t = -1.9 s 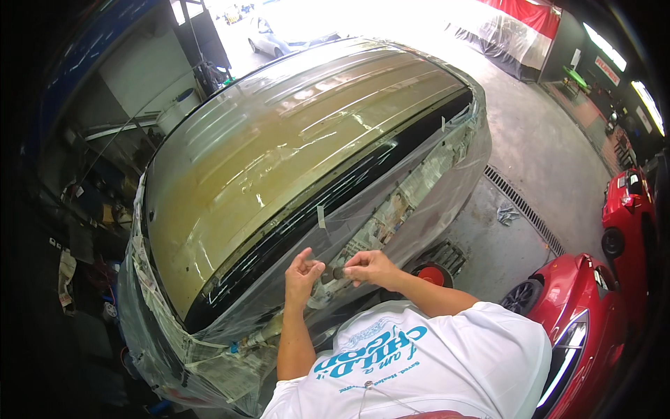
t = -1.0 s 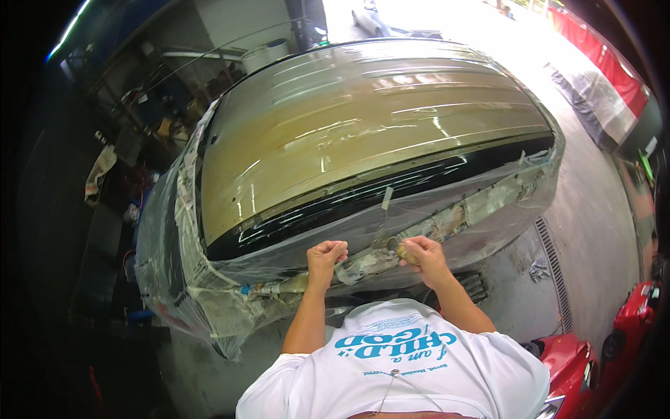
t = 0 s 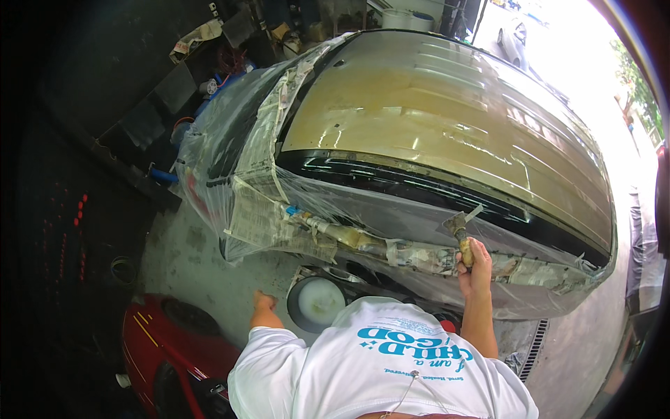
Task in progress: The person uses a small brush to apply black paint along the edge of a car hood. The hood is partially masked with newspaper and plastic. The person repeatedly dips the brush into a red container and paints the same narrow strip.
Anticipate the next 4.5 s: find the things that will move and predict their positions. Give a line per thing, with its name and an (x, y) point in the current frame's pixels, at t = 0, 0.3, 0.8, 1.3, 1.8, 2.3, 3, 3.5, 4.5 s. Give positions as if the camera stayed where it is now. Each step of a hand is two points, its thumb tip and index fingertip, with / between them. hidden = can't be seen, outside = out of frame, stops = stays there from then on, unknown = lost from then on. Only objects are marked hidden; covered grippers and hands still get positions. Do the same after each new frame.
metal scraper with yellow handle: (464, 242) (484, 246) (504, 275) (516, 292) (518, 288) (526, 293) (477, 187) stops
left hand: (275, 294)/(267, 295) (290, 273)/(279, 266) (461, 213)/(467, 191) (457, 201)/(458, 181) (502, 205)/(490, 188) (457, 197)/(461, 182) (376, 156)/(374, 152) stops
right hand: (475, 241)/(469, 239) (493, 247)/(487, 242) (513, 277)/(508, 271) (523, 295)/(519, 290) (526, 292)/(521, 286) (532, 295)/(527, 289) (481, 193)/(481, 188) (477, 188)/(480, 185) (476, 182)/(482, 179)

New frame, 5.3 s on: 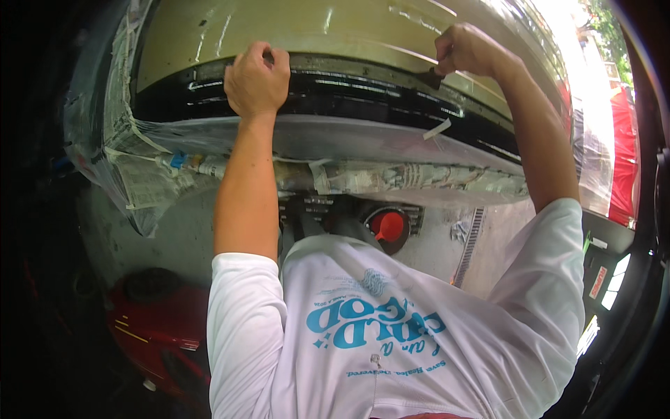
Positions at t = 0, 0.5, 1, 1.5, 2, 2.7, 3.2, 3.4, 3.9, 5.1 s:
right hand: (440, 72)/(448, 66) (438, 82)/(445, 74) (440, 82)/(447, 76) (440, 84)/(446, 77) (436, 75)/(444, 70) (436, 84)/(445, 79) (439, 73)/(446, 67) (434, 84)/(445, 79) (435, 80)/(443, 77) (430, 75)/(439, 67)

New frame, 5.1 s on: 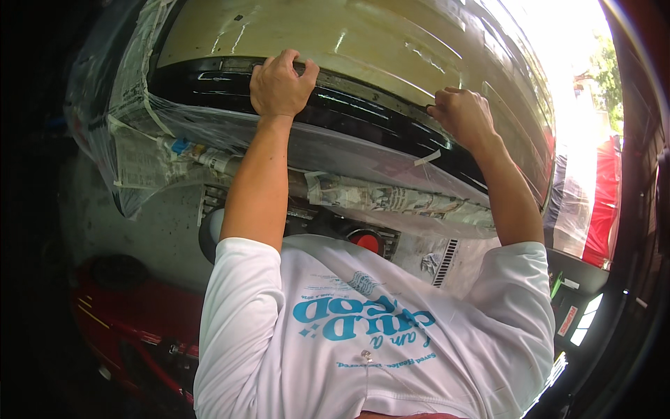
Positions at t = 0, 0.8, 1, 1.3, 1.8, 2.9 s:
metal scraper with yellow handle: (430, 109) (435, 110) (434, 108) (437, 107) (436, 111) (481, 118)
right hand: (434, 111)/(443, 106) (439, 107)/(447, 101) (439, 112)/(446, 104) (438, 106)/(445, 100) (437, 109)/(446, 101) (477, 127)/(485, 117)

